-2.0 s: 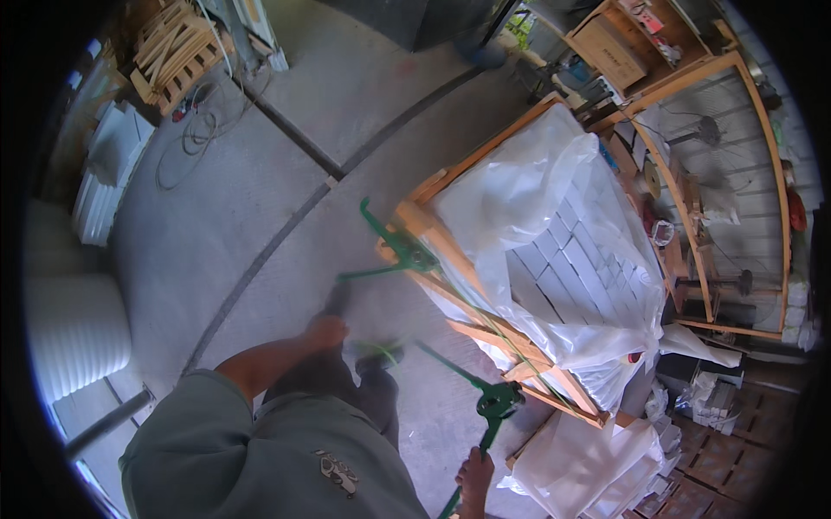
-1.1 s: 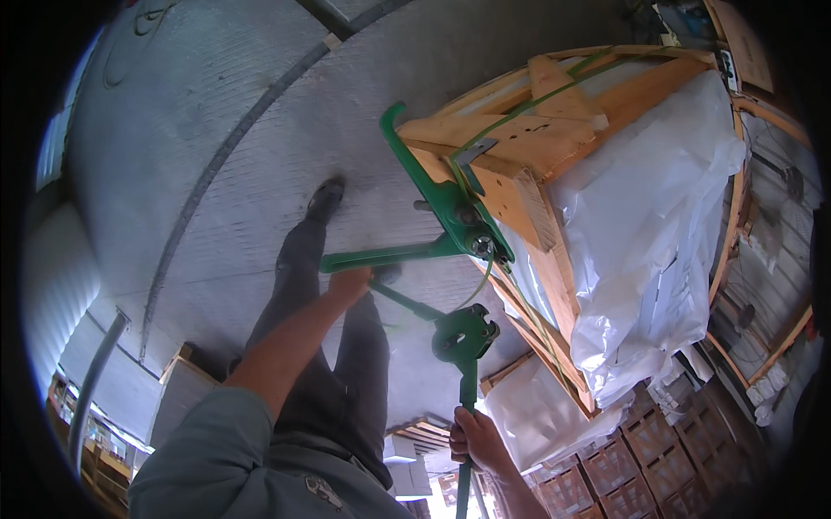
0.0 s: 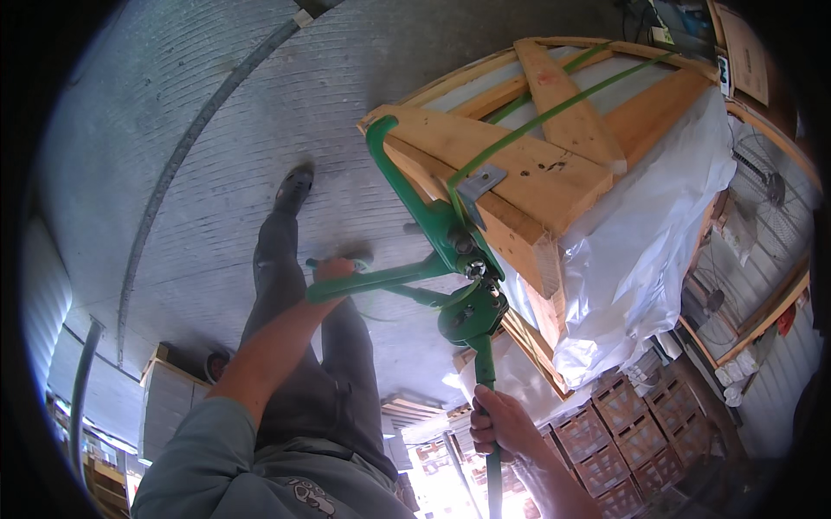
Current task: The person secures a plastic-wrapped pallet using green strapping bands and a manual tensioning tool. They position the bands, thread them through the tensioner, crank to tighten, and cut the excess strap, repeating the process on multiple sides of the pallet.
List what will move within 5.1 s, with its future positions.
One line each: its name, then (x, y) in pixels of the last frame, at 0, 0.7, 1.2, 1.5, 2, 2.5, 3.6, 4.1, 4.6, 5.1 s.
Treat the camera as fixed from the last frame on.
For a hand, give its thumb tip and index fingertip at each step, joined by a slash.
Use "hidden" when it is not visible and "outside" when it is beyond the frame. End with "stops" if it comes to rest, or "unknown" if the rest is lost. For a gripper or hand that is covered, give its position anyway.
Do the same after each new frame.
green long-handled strap crimper: (470, 315) (477, 312) (476, 313) (479, 312) (474, 311) (469, 310) (470, 326) (494, 331) (534, 448) outside
left hand: (356, 274)/(348, 273) (364, 272)/(357, 268) (366, 282)/(360, 282) (363, 279)/(357, 282) (347, 312)/(338, 316) (327, 311)/(319, 312) (317, 304)/(312, 309) (325, 294)/(311, 289) (317, 293)/(305, 280) (360, 421)/(356, 402)
right hand: (476, 398)/(485, 408) (498, 381)/(502, 402) (499, 415)/(490, 421) outside outside (343, 477)/(344, 477) (403, 513)/(397, 469) (617, 478)/(625, 461) (546, 489)/(536, 495) outside

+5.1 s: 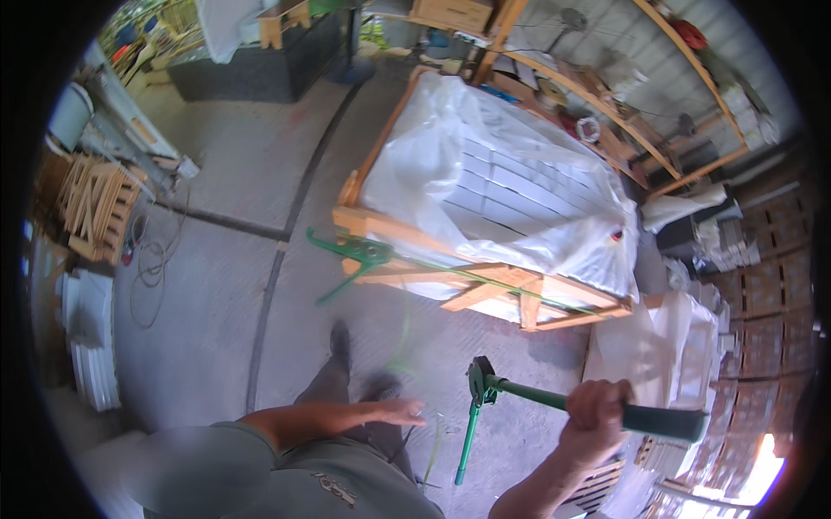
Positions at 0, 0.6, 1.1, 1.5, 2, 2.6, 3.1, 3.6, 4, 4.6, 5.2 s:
green long-handled strap crimper: (486, 383) (551, 392) (588, 253) (510, 167) stops
green strap tensioner: (361, 253) (361, 253) (361, 253) (361, 253) (361, 253) (361, 253) (361, 253) (361, 253) (362, 253) (363, 248) (378, 291)
green strapping band: (403, 350) (403, 350) (403, 350) (403, 350) (403, 350) (403, 350) (403, 350) (403, 350) (403, 350) (403, 350) (427, 364)
left hand: (422, 423)/(417, 413) (483, 444)/(468, 447) (541, 361)/(520, 374) (502, 241)/(490, 247) (491, 211)/(486, 218) (416, 217)/(427, 198) (401, 214)/(422, 198) stops

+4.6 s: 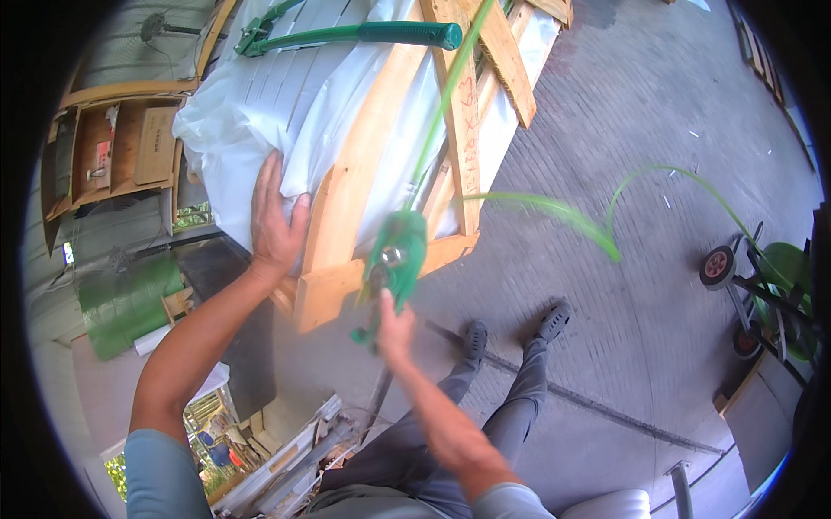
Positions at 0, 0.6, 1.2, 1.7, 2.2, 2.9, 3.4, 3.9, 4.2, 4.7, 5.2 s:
green strap tensioner: (395, 263) (483, 232) (587, 359) (551, 442) outside outside (458, 498) (499, 455) (499, 485) (387, 445) (263, 190)
green strapping band: (608, 247) (629, 191) (689, 316) hidden hidden hidden outside outside outside outside outside
right hand: (388, 294)/(380, 302) (491, 270)/(512, 275) (569, 378)/(558, 390) (530, 448)/(521, 443) outside/(510, 508) (527, 508)/(531, 492) outside (479, 515)/(504, 512) (495, 484)/(502, 481) outside (606, 507)/(578, 502)

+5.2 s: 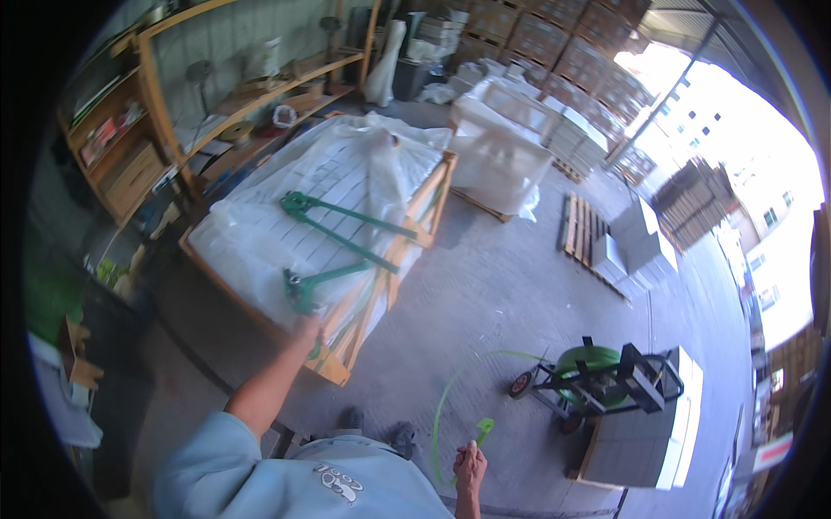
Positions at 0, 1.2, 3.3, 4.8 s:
green strapping band: (483, 431) (405, 385) (456, 386) (442, 345)
left hand: (317, 314)/(319, 323) (411, 410)/(413, 417) (456, 351)/(463, 365) (456, 363)/(461, 372)
right hand: (476, 443)/(460, 453) (402, 420)/(408, 401) (474, 375)/(455, 377) (484, 351)/(467, 344)

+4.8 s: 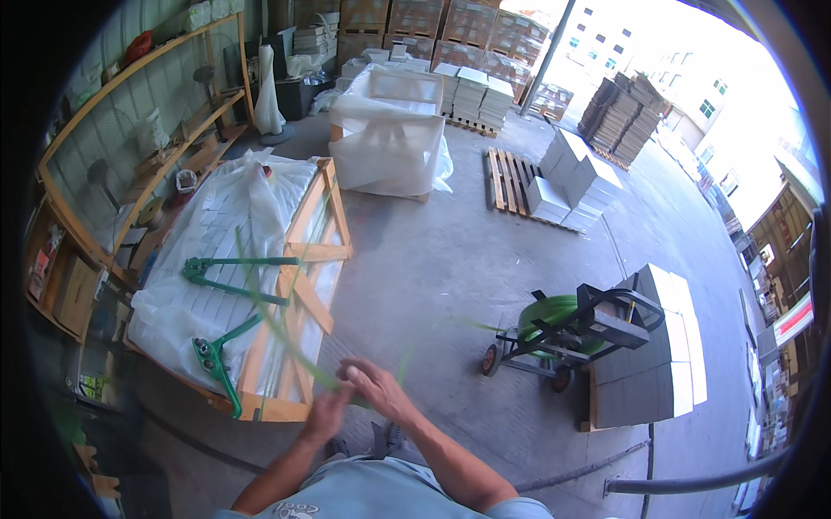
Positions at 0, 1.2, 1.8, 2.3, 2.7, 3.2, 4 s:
green strapping band: (318, 374) (329, 397) (301, 354) (304, 295) (266, 271) (302, 248) (253, 189)
left hand: (342, 387)/(357, 393) (272, 381)/(295, 396) (196, 330)/(218, 331) (228, 242)/(243, 259) (156, 220)/(171, 221) (196, 191)/(210, 201) (272, 184)/(288, 193)
right hand: (354, 371)/(346, 365) (389, 394)/(388, 380) (372, 372)/(382, 376) (358, 323)/(361, 321) (369, 312)/(380, 322) (375, 281)/(380, 290) (312, 219)/(319, 234)

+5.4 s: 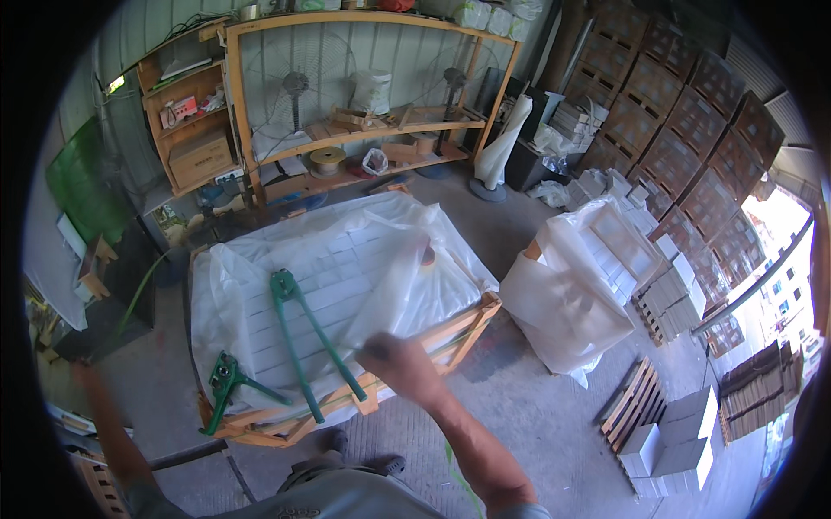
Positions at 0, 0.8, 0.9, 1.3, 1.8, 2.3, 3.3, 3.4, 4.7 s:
green strapping band: (140, 292) (258, 267) (283, 238) (267, 59) (293, 170) (560, 282) (485, 206) (482, 197) (467, 293)
translucent white plastic sheet: (234, 305) (234, 305) (234, 305) (234, 305) (234, 305) (234, 305) (234, 305) (234, 305) (319, 284)
left hand: (82, 356)/(78, 356) (109, 427)/(106, 431) (116, 439)/(115, 444) (156, 462)/(161, 465) (290, 499)/(290, 509) (323, 515)/outside (295, 296)/(295, 314) (297, 285)/(299, 303) (344, 225)/(334, 233)
right hand: (367, 360)/(375, 356) (488, 356)/(480, 385) (479, 327)/(476, 362) (518, 220)/(513, 273) (567, 247)/(561, 288) (598, 333)/(592, 353) (573, 309)/(566, 323) (568, 299)/(561, 314) (498, 335)/(498, 342)

